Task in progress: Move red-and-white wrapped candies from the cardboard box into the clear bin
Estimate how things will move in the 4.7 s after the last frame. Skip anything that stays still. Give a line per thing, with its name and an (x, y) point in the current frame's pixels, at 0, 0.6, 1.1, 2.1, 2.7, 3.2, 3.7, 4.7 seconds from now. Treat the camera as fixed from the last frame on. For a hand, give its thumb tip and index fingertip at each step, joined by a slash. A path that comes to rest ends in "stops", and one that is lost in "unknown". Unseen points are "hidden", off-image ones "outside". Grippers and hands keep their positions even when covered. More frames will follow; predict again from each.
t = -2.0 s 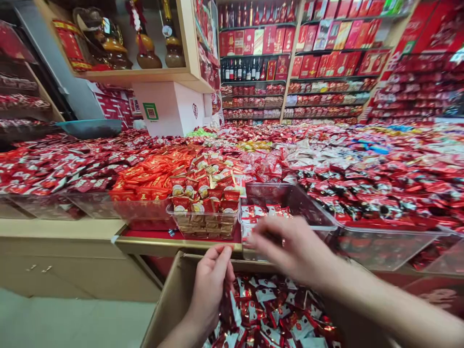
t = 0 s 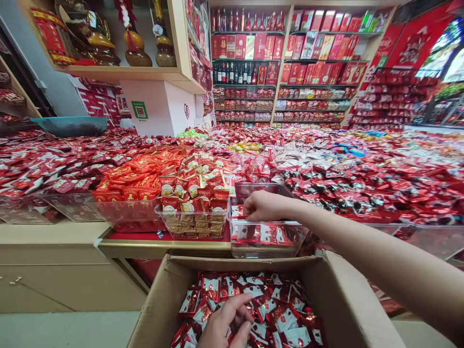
red-and-white wrapped candy: (239, 264) (241, 245) (246, 206) (255, 200) (242, 242) stops
red-and-white wrapped candy: hidden hidden hidden hidden hidden hidden (210, 306) (248, 190)
left hand: (248, 323)/(250, 297) (253, 343)/(265, 329) unknown
right hand: (248, 221)/(247, 221) (243, 247)/(242, 240) (253, 206)/(254, 204) (271, 203)/(270, 206) (248, 244)/(245, 235) (242, 243)/(243, 236) (242, 241)/(241, 233) (241, 177)/(244, 182)

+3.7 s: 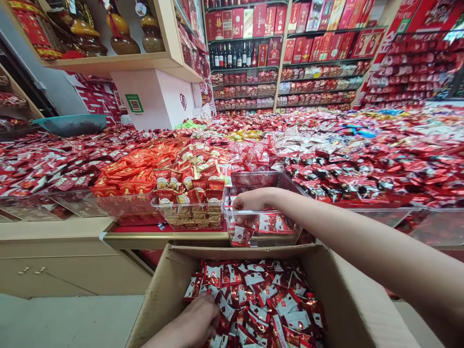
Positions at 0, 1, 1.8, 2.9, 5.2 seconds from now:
red-and-white wrapped candy: (211, 293) (241, 179) (240, 176) hidden (242, 225)
left hand: (211, 332)/(215, 331) (224, 171)/(225, 164) (236, 181)/(241, 166) (257, 217)/(255, 230) (228, 346)/(233, 331)
right hand: (236, 232)/(237, 224) (231, 166)/(236, 172) (245, 182)/(241, 175) (250, 223)/(246, 218) (241, 227)/(245, 221)

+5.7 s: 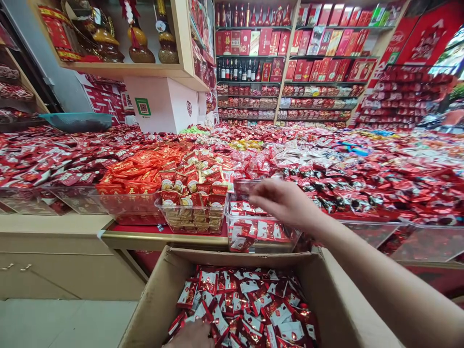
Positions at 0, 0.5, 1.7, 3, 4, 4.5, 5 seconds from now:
red-and-white wrapped candy: hidden hidden (229, 278) (269, 191) (257, 238) (259, 243) (261, 244)
left hand: outside/(211, 345) (205, 343)/(211, 343) (224, 267)/(237, 260) (230, 301)/(232, 269) (232, 339)/(238, 322) (227, 302)/(242, 295) (261, 222)/(268, 228)
right hand: (251, 205)/(253, 208) outside/(243, 324) (235, 284)/(239, 286) (278, 198)/(279, 197) (252, 235)/(256, 230) (255, 240)/(255, 236) (259, 238)/(258, 234)

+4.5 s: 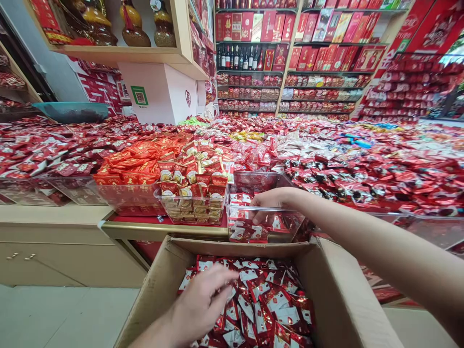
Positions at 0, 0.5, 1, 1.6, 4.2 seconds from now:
left hand: (226, 287)/(240, 280) (260, 211)/(267, 217) (267, 220)/(258, 228) (267, 222)/(260, 229) (261, 205)/(260, 206)
right hand: (254, 229)/(253, 225) (258, 227)/(257, 223) (258, 225)/(251, 220) (259, 229)/(253, 223) (260, 313)/(255, 321)

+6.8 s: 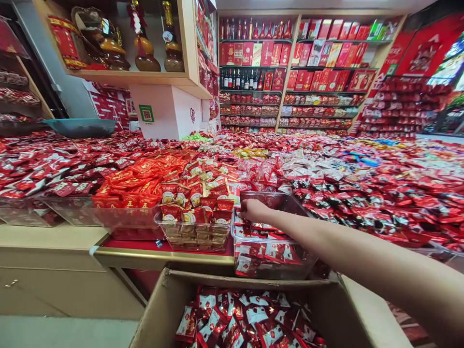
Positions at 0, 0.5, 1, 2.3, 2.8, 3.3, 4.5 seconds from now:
red-and-white wrapped candy: (244, 212) (250, 221) (262, 195) (251, 218) (249, 219) (255, 223) (255, 223)
right hand: (241, 216)/(242, 213) (243, 211)/(249, 214) (266, 191)/(265, 187) (243, 211)/(245, 211) (245, 213)/(249, 213) (236, 323)/(228, 319) (250, 319)/(245, 313)

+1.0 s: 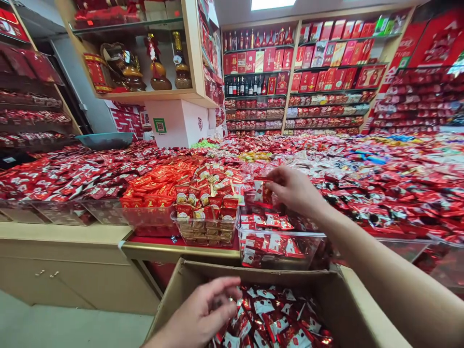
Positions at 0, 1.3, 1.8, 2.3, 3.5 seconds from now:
red-and-white wrapped candy: (262, 191) (256, 215) (254, 215) (258, 216) (258, 216)
right hand: (265, 188)/(265, 185) (248, 208)/(250, 209) (250, 210)/(253, 210) (238, 287)/(233, 287) (254, 296)/(249, 291)

